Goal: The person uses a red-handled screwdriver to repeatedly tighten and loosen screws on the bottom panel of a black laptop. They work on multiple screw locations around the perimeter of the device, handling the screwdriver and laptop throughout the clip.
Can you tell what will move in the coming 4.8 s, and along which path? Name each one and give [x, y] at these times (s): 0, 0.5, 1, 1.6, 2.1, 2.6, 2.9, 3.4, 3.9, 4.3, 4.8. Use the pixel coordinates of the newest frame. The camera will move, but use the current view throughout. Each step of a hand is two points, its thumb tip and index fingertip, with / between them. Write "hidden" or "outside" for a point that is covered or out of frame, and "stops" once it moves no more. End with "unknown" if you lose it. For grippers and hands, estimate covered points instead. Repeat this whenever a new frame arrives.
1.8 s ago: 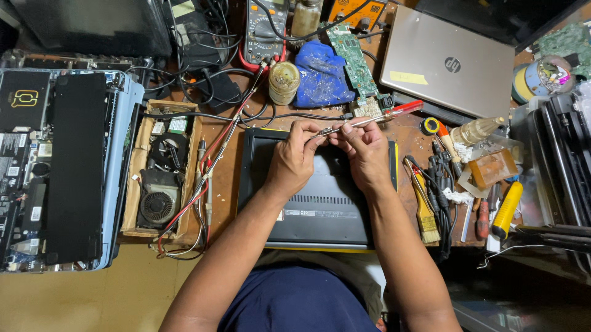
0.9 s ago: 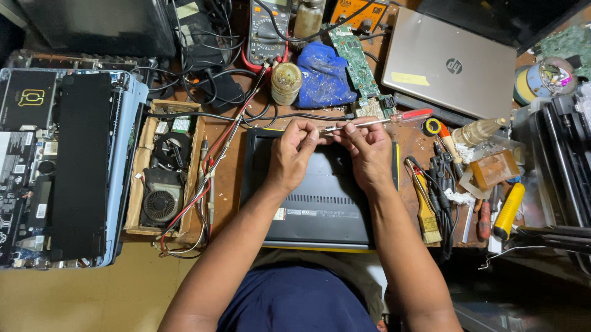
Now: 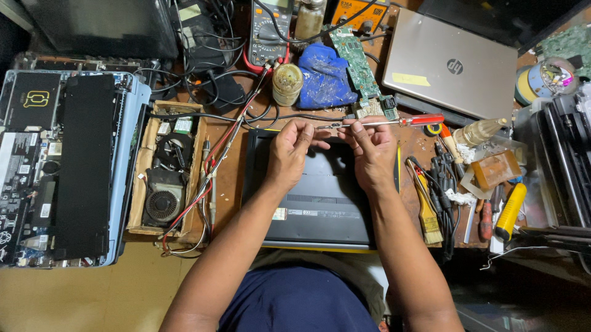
red-handled screwdriver: [388, 123] [391, 123] [383, 122] [269, 91] [259, 90] [247, 87] [251, 88] [251, 92] [247, 90] [230, 89] [333, 121]
left hand: [312, 125]/[320, 130] [313, 128]/[319, 134] [263, 129]/[264, 113] [251, 132]/[249, 129] [258, 127]/[249, 110] [239, 129]/[268, 123] [251, 114]/[259, 110] [249, 114]/[254, 113] [245, 118]/[255, 113] [236, 120]/[244, 126] [275, 147]/[271, 132]
right hand: [357, 123]/[360, 122] [356, 126]/[360, 123] [348, 123]/[345, 120] [254, 118]/[255, 117] [239, 117]/[254, 119] [236, 83]/[242, 74] [220, 84]/[263, 85] [222, 92]/[269, 88] [236, 91]/[251, 84] [212, 92]/[237, 80] [299, 127]/[294, 125]

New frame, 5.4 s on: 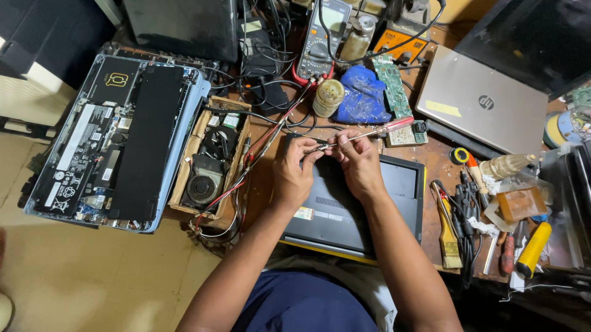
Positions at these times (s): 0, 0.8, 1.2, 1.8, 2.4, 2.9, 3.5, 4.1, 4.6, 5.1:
left hand: [319, 151]/[313, 143] [323, 153]/[318, 149] [320, 152]/[320, 146] [321, 155]/[324, 153] [315, 154]/[320, 149] [321, 155]/[323, 149] [321, 155]/[321, 149] [325, 160]/[322, 164] [316, 154]/[316, 157] [307, 149]/[313, 154]
right hand: [342, 136]/[338, 134] [343, 137]/[341, 134] [344, 137]/[342, 134] [344, 138]/[342, 136] [344, 138]/[342, 136] [345, 138]/[342, 137] [344, 138]/[341, 139] [343, 140]/[341, 141] [345, 138]/[343, 139] [355, 135]/[352, 135]

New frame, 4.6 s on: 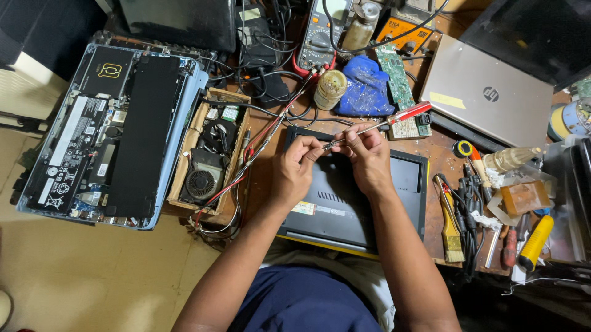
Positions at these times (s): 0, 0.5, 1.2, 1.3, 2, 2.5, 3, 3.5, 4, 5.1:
red-handled screwdriver: [381, 124] [388, 126] [390, 126] [390, 126] [392, 126] [394, 125] [404, 124] [424, 125] [389, 121] [301, 133]
left hand: [320, 147]/[319, 150] [311, 143]/[317, 148] [310, 141]/[316, 146] [310, 141]/[316, 146] [313, 142]/[318, 144] [314, 142]/[319, 145] [319, 147]/[322, 152] [289, 134]/[297, 140] [252, 134]/[262, 137] [255, 134]/[262, 137]
right hand: [350, 131]/[347, 132] [359, 127]/[356, 128] [357, 130]/[355, 129] [359, 129]/[357, 129] [359, 130]/[358, 130] [360, 129]/[359, 130] [361, 132]/[361, 134] [399, 121]/[391, 125] [353, 129]/[349, 126] [277, 153]/[286, 145]

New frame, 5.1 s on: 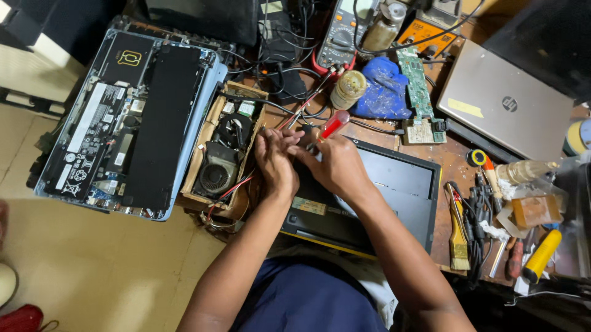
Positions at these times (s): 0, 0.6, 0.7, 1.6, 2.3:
red-handled screwdriver: [323, 135] [316, 123] [308, 130] [421, 130] [475, 159]
left hand: [273, 130]/[280, 133] [273, 129]/[280, 138] [275, 128]/[282, 134] [311, 130]/[316, 134] [390, 141]/[392, 148]
right hand: [297, 152]/[307, 146] [295, 143]/[296, 137] [300, 145]/[299, 146] [379, 137]/[379, 136] [445, 150]/[446, 150]

